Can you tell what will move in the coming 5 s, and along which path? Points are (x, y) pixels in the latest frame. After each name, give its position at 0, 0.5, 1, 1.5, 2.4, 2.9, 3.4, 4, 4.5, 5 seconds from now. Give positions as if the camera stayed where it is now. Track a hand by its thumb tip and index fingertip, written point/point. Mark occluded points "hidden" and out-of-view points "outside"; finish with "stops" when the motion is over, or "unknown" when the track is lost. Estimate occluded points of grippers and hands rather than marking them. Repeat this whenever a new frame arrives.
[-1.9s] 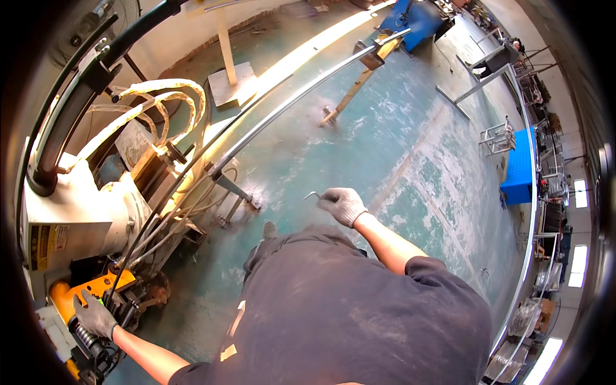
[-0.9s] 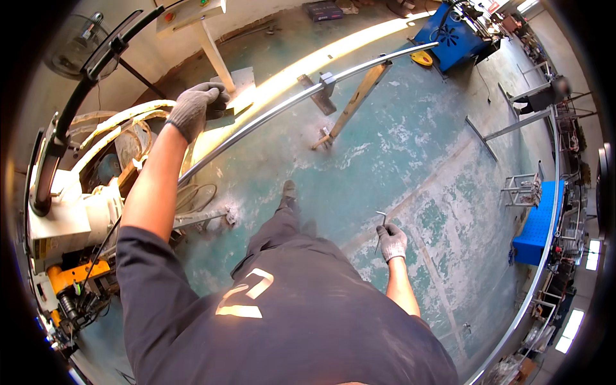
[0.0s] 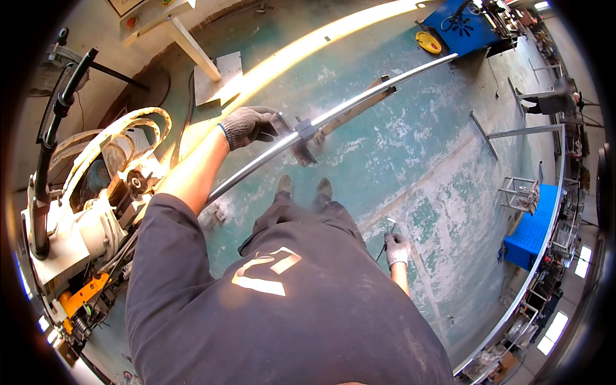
L-shaped metal hex key: (387, 240) (388, 234) (388, 228) (395, 193) (432, 94) (375, 56) (300, 92) (295, 122) stops
metal stop plate with clamp collar: (295, 138) (293, 138) (295, 124) (326, 134) (326, 123) (315, 122) (297, 135) stops
left hand: (272, 114)/(280, 116) (277, 116)/(285, 115) (259, 92)/(267, 86) (279, 120)/(284, 106) (291, 151)/(272, 134) (310, 163)/(306, 168) (319, 187)/(313, 186) (314, 181)/(308, 188) (315, 188)/(311, 189) (315, 183)/(311, 186)
right hand: (386, 234)/(388, 238) (386, 231)/(388, 235) (385, 225)/(389, 228) (393, 191)/(396, 192) (422, 94)/(420, 60) (373, 67)/(348, 31) (311, 90)/(304, 89) (305, 119)/(297, 118) (303, 123)/(295, 120) (306, 124)/(299, 122)

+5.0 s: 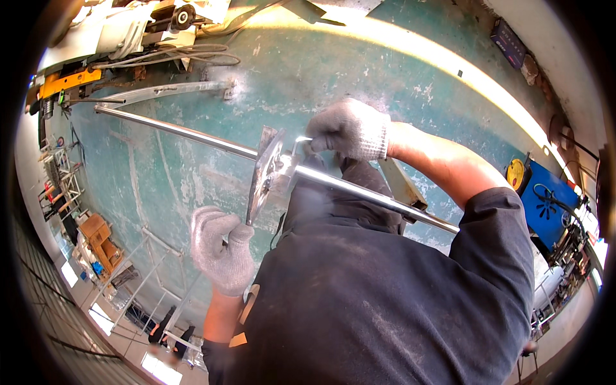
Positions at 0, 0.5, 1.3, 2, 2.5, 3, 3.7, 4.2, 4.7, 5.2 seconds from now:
L-shaped metal hex key: (307, 140) (328, 144) (337, 156) (332, 160) (172, 111) (111, 190) (55, 137) (57, 107) hidden hidden
metal stop plate with clamp collar: (267, 175) (267, 175) (263, 178) (257, 188) stops
green tape measure: (62, 97) (62, 97) (62, 97) (62, 97) (62, 97) (62, 97) (62, 97) (61, 104) (61, 112) (63, 123)
left hand: (244, 223)/(236, 225) (244, 221)/(237, 223) (255, 220)/(244, 222) (190, 221)/(193, 221) (200, 208)/(202, 206) (118, 196)/(123, 191) (58, 144)/(59, 145) (58, 114)/(58, 113) (63, 102)/(63, 101) (58, 113)/(56, 109)
right hand: (316, 150)/(314, 139) (344, 157)/(346, 153) (378, 183)/(367, 158) (357, 186)/(363, 180) (242, 224)/(255, 213) (119, 206)/(121, 200) (58, 124)/(58, 112) (59, 93)/(64, 85) (59, 118)/(65, 101) (62, 132)/(66, 114)

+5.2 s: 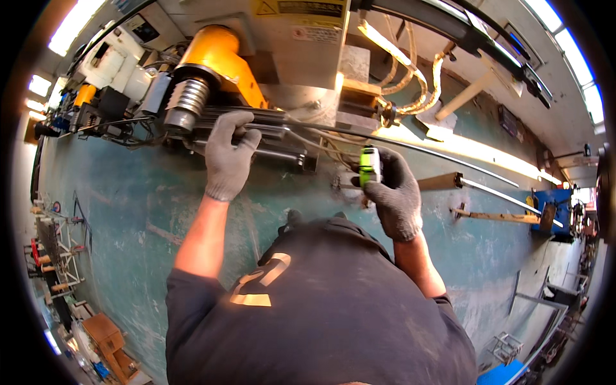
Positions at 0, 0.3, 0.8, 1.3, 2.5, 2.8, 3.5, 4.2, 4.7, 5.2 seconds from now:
green tape measure: (370, 167) (348, 185) (333, 210) hidden (250, 208) (211, 189) (183, 146) (174, 132) (177, 133) (180, 134)
left hand: (258, 133)/(254, 120) (329, 184)/(345, 160) (347, 199)/(365, 196) (298, 250)/(305, 219) (268, 200)/(262, 204) (227, 178)/(221, 183) (197, 141)/(193, 145) (187, 132)/(183, 132) (189, 129)/(187, 122) (192, 129)/(188, 125)
right hand: (365, 185)/(370, 152) (338, 213)/(355, 167) (342, 220)/(342, 202) (298, 219)/(297, 217) (372, 207)/(357, 206) (480, 215)/(470, 212) (442, 186)/(429, 184) (442, 178)/(429, 177) (428, 182)/(428, 181) (449, 180)/(439, 178)

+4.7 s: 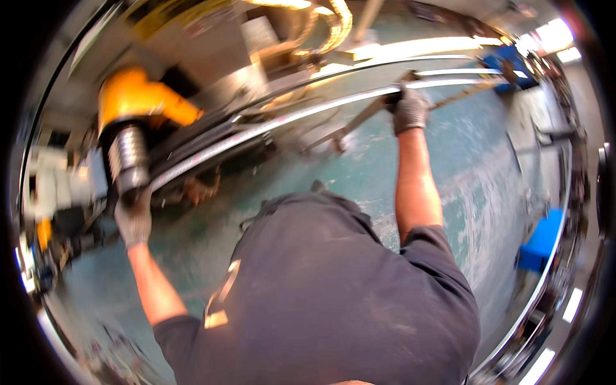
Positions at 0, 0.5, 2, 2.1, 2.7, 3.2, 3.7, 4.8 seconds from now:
L-shaped metal hex key: hidden hidden hidden hidden hidden hidden (328, 161) (300, 174)
green tape measure: (138, 201) (140, 200) (138, 206) (157, 223) (196, 215) (185, 182) hidden (195, 140)
left hand: (146, 188)/(140, 184) (149, 186)/(143, 186) (153, 195)/(148, 195) (170, 203)/(167, 204) (203, 190)/(202, 189) (203, 164)/(193, 161) (204, 118)/(201, 116) (198, 129)/(178, 116)
right hand: (387, 93)/(387, 92) (405, 81)/(395, 83) (410, 85)/(400, 86) (395, 95)/(383, 96) (270, 127)/(269, 124) (247, 124)/(253, 119) (375, 128)/(369, 130) (294, 189)/(292, 183)

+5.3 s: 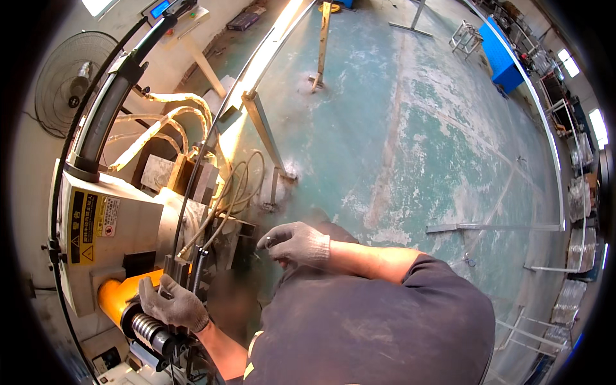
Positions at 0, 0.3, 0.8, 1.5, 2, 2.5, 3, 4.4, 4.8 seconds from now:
L-shaped metal hex key: (267, 244) (274, 216) (298, 209) (349, 205) (378, 203) (434, 117) hidden hidden hidden
left hand: (160, 275)/(145, 280) (159, 297)/(151, 301) (291, 289)/(290, 288) (370, 309)/(372, 305) (375, 302)/(375, 304) (371, 194)/(366, 197) (382, 91)/(378, 95) (418, 90)/(416, 94) (452, 89)/(452, 93)
right hand: (272, 254)/(262, 248) (279, 224)/(268, 222) (273, 211)/(268, 213) (322, 226)/(327, 226) (371, 204)/(372, 208) (428, 112)/(427, 116) (459, 152)/(460, 154) (403, 54)/(403, 53) (379, 54)/(378, 52)

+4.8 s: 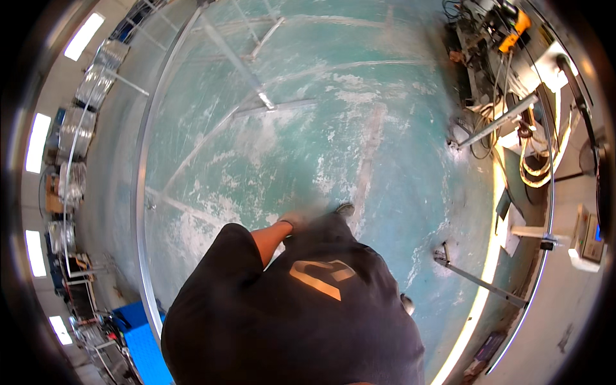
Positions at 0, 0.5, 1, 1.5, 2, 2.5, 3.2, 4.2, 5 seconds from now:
L-shaped metal hex key: hidden hidden hidden hidden (335, 344) outside outside hidden hidden
left hand: (314, 223)/(309, 223) (309, 221)/(305, 219) (365, 195)/(365, 193) (383, 239)/(383, 233) (413, 307)/(413, 300) (443, 348)/(442, 343) (458, 370)/(457, 365) outside outside
right hand: (396, 294)/(394, 300) (403, 265)/(402, 266) (340, 325)/(339, 323) (315, 311)/(309, 308) (338, 346)/(335, 341) (354, 374)/(349, 370) outside unknown

